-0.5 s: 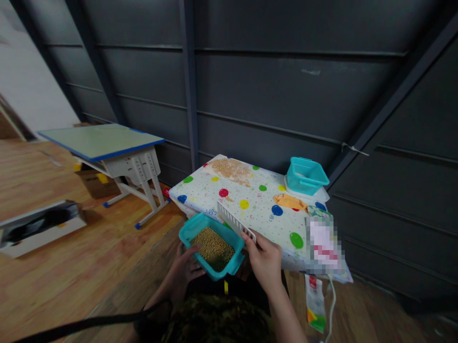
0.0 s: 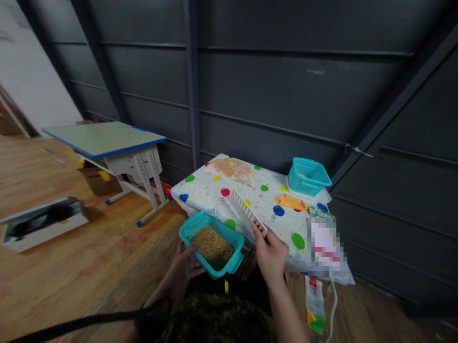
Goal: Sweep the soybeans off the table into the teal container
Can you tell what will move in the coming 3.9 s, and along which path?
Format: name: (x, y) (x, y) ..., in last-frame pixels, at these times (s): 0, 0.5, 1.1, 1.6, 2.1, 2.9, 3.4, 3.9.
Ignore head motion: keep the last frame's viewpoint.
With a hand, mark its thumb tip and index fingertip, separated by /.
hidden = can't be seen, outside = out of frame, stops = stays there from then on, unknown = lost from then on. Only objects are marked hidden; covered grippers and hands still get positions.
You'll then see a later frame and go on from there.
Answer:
white slotted plastic scraper: (245, 213) (242, 204) (240, 218) (238, 230) (254, 220) (237, 222) (236, 217) (255, 197)
right hand: (254, 225)/(251, 223) (249, 209)/(247, 215) (249, 227)/(247, 236) (248, 244)/(244, 245) (262, 233)/(260, 232) (246, 236)/(243, 233) (245, 230)/(241, 226) (262, 206)/(260, 209)

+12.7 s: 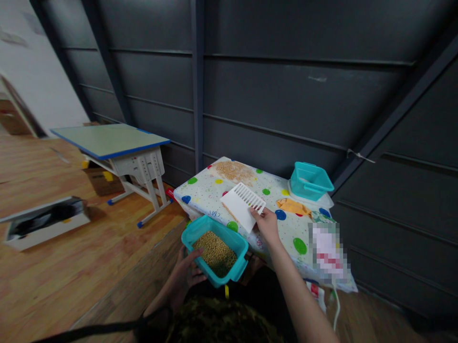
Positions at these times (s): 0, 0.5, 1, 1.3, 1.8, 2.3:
white slotted plastic scraper: (243, 205) (247, 215) (262, 233) (258, 246) (254, 237) (250, 230)
right hand: (250, 208)/(249, 208) (254, 217)/(260, 212) (268, 236)/(275, 230) (266, 249)/(272, 241) (264, 239)/(270, 232) (258, 231)/(263, 224)

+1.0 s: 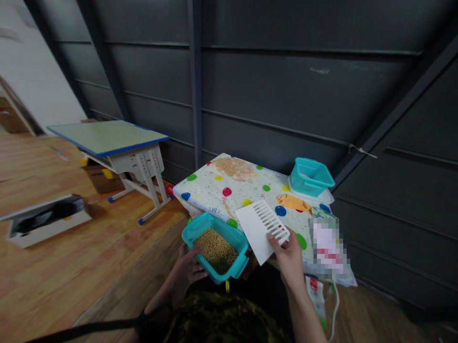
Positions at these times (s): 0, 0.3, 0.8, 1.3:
white slotted plastic scraper: (262, 229) (258, 242) (255, 233) (250, 226)
right hand: (269, 232)/(275, 226) (266, 245)/(272, 237) (265, 236)/(270, 228) (258, 227)/(264, 220)

